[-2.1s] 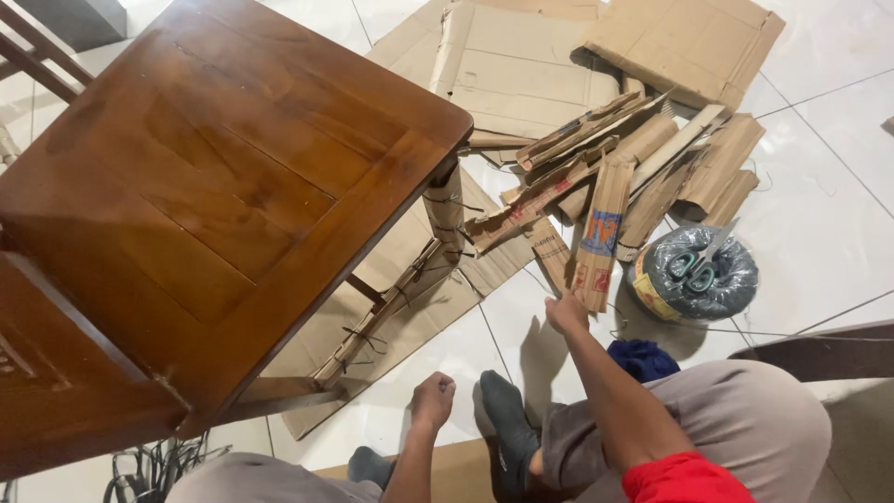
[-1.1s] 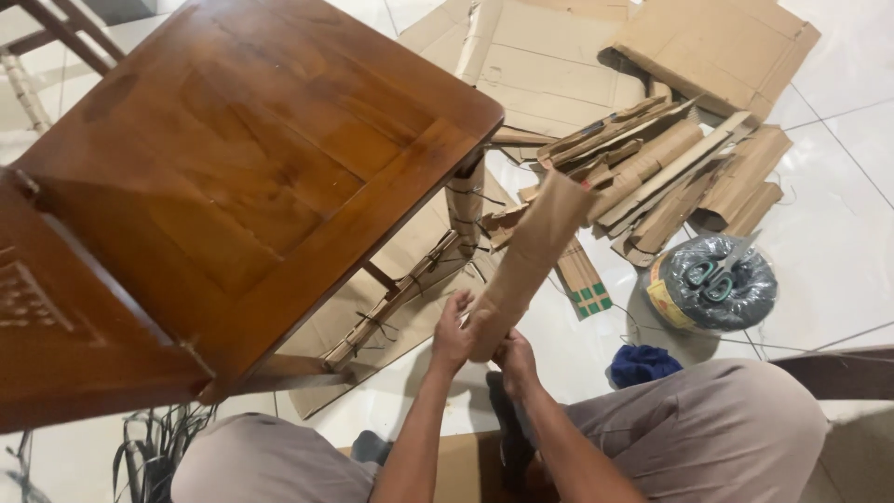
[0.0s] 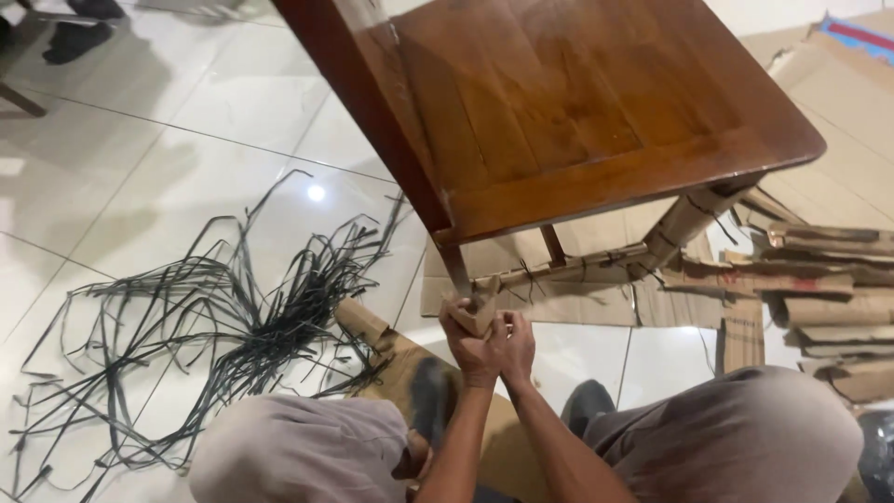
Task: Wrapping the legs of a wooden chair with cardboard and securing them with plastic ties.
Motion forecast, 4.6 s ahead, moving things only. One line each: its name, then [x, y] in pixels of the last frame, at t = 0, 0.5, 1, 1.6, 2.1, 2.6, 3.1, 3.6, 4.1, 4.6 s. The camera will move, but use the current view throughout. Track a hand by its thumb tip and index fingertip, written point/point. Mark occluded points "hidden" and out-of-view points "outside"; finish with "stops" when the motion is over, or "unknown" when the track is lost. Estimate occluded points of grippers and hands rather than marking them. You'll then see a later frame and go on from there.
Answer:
polished wooden chair: [559, 119] [559, 119] [559, 119] [559, 119] [541, 125] [561, 97] [560, 80] [565, 82] [490, 105] [526, 87]
folded brown cardboard sleeve: [475, 313] [447, 288] [452, 278] [447, 275] [448, 278] [485, 254] [506, 232] [503, 234] [485, 256] [487, 248]
left hand: [500, 313]/[465, 299] [475, 286]/[441, 269] [485, 281]/[457, 256] [451, 264]/[450, 253] [475, 269]/[446, 248] [515, 256]/[488, 241] [531, 234]/[510, 217] [526, 236]/[503, 217] [505, 248]/[483, 233] [501, 243]/[482, 220]
right hand: [492, 317]/[496, 319] [489, 325]/[486, 309] [481, 304]/[480, 287] [430, 287]/[456, 279] [590, 215]/[644, 205] [608, 139]/[674, 127] [635, 111]/[656, 102] [629, 115]/[654, 94] [577, 131]/[639, 106] [601, 132]/[644, 108]

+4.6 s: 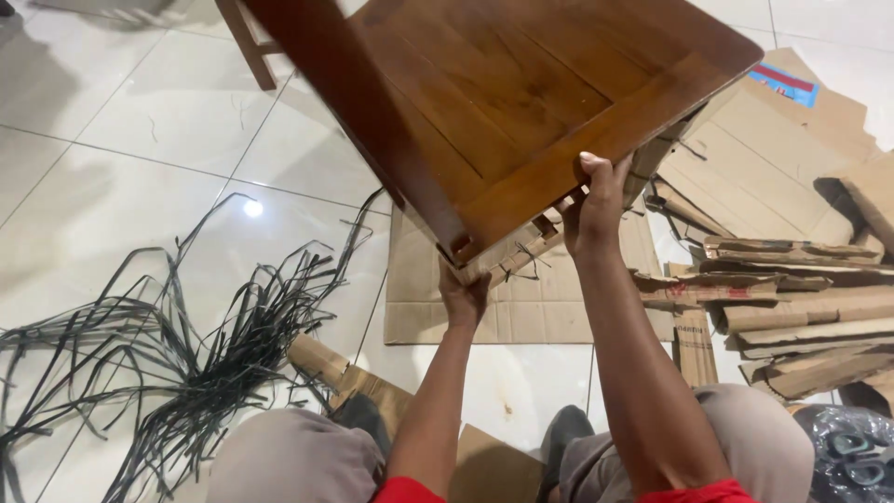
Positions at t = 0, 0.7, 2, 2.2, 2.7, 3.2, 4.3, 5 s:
polished wooden chair: [503, 105] [536, 103] [462, 107] [464, 109] [465, 115] [485, 115] [501, 114] [498, 121]
folded brown cardboard sleeve: [462, 272] [459, 267] [505, 281] [506, 283] [517, 290] [535, 284] [528, 292] [521, 291]
left hand: [477, 267]/[456, 242] [484, 273]/[463, 255] [540, 297]/[513, 273] [542, 298]/[518, 281] [516, 296]/[519, 293] [537, 307]/[525, 265] [453, 394]/[433, 347] [446, 389]/[438, 345]
right hand: [584, 156]/[626, 132] [604, 162]/[610, 155] [622, 160]/[603, 152] [535, 275]/[537, 257] [488, 291]/[525, 276] [503, 281]/[540, 264] [521, 268]/[554, 256] [519, 257]/[553, 245]

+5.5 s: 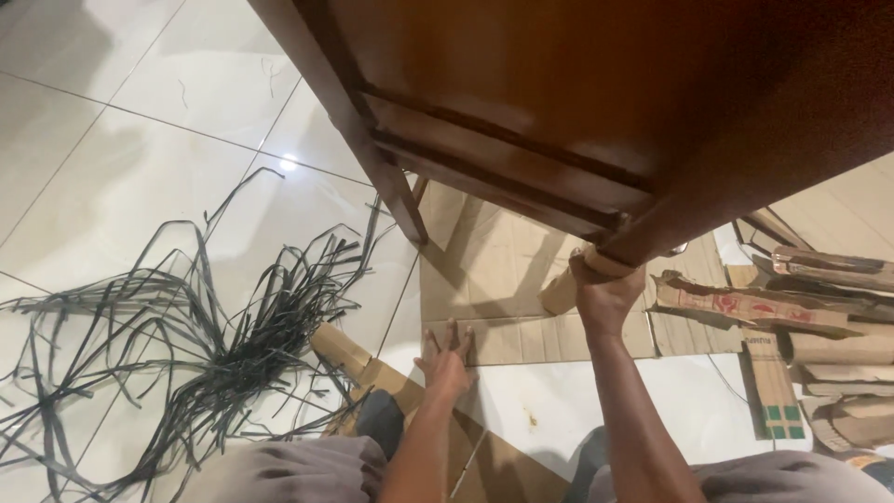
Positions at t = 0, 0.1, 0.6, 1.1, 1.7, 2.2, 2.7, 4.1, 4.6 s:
polished wooden chair: [566, 98] [567, 103] [585, 117] [591, 124] [595, 117] [630, 121] [605, 116] [556, 97] [549, 99]
folded brown cardboard sleeve: [576, 279] [579, 280] [613, 294] [617, 302] [623, 305] [634, 315] [642, 303] [610, 292] [600, 302]
left hand: [475, 376]/[470, 330] [469, 374]/[467, 326] [471, 370]/[465, 325] [467, 328]/[459, 317] [455, 220]/[428, 213] [466, 227]/[433, 200] [465, 245]/[431, 225] [437, 222]/[409, 198] [592, 315]/[578, 271]
right hand: [574, 254]/[610, 242] [583, 254]/[619, 244] [613, 277]/[652, 264] [630, 282]/[649, 277] [626, 285]/[657, 267] [643, 294]/[674, 278] [653, 277]/[684, 263] [609, 270]/[634, 256] [599, 277]/[635, 267]

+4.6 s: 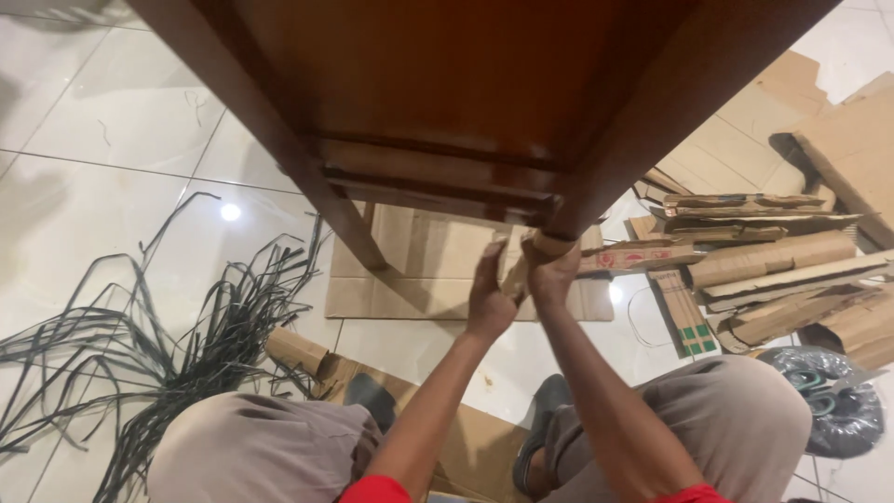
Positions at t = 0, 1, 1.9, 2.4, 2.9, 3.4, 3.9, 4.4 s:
polished wooden chair: [454, 91] [433, 132] stops
folded brown cardboard sleeve: [527, 265] [499, 273] [494, 282] stops
black plastic tie: hidden hidden [289, 358] [282, 351] [338, 288] [448, 296] [451, 308] [499, 340]
left hand: [524, 280]/[506, 242] [502, 299]/[489, 263] [320, 354]/[318, 352] [307, 353]/[301, 343] [364, 289]/[356, 282] [442, 339]/[440, 341] [461, 327]/[462, 327] [517, 375]/[510, 374]
right hand: [522, 244]/[551, 230] [482, 283]/[506, 255] [470, 339]/[520, 319] [481, 345]/[497, 335] [431, 322]/[428, 330] [452, 312]/[442, 318] [457, 378]/[465, 380] [505, 342]/[498, 349]

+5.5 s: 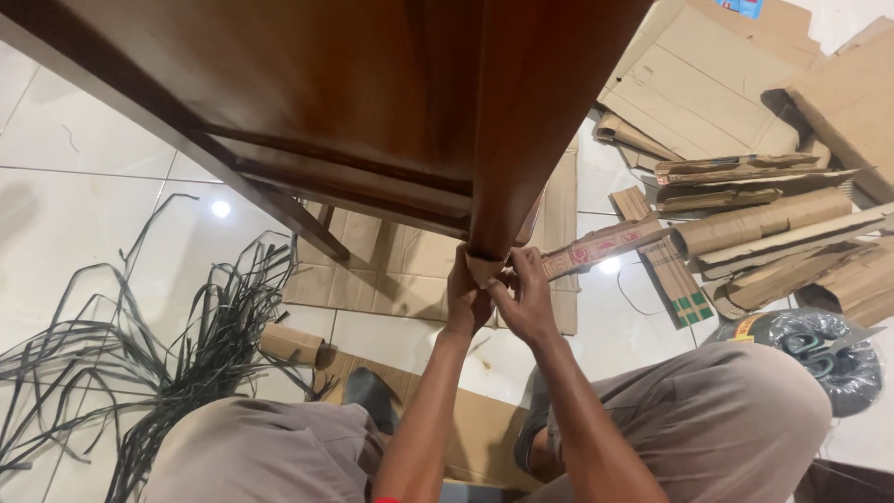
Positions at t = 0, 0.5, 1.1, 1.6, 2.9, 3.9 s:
black plastic tie: [503, 270] [464, 267] [477, 259] [479, 276] [497, 281] [494, 275]
left hand: [504, 269]/[491, 249] [472, 246]/[483, 236] [464, 259]/[466, 248] [474, 272]/[472, 270] [509, 294]/[509, 296] [493, 294]/[495, 288]
right hand: [490, 279]/[490, 249] [474, 280]/[477, 251] [476, 273]/[478, 257] [492, 266]/[502, 252] [509, 310]/[503, 309] [504, 283]/[503, 282]

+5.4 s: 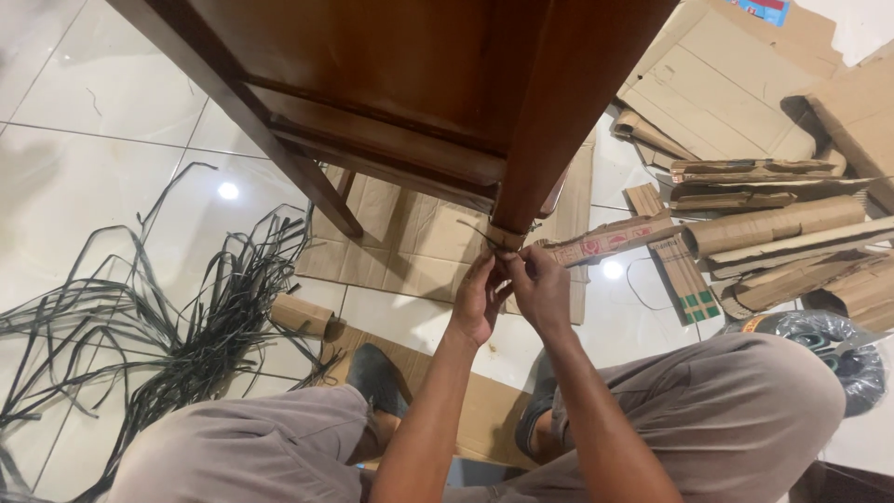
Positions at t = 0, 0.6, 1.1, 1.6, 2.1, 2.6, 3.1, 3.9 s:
left hand: [494, 252]/[504, 254] [495, 268]/[486, 280] [459, 241]/[462, 254] [449, 230]/[457, 256] [470, 223]/[471, 254] [489, 230]/[492, 253] [477, 229]/[485, 255] [490, 230]/[500, 244]
right hand: [505, 257]/[505, 266] [515, 259]/[515, 261] [537, 236]/[539, 234] [576, 232]/[573, 244] [556, 181]/[565, 204] [551, 178]/[545, 193] [517, 249]/[521, 241] [508, 255]/[510, 245]

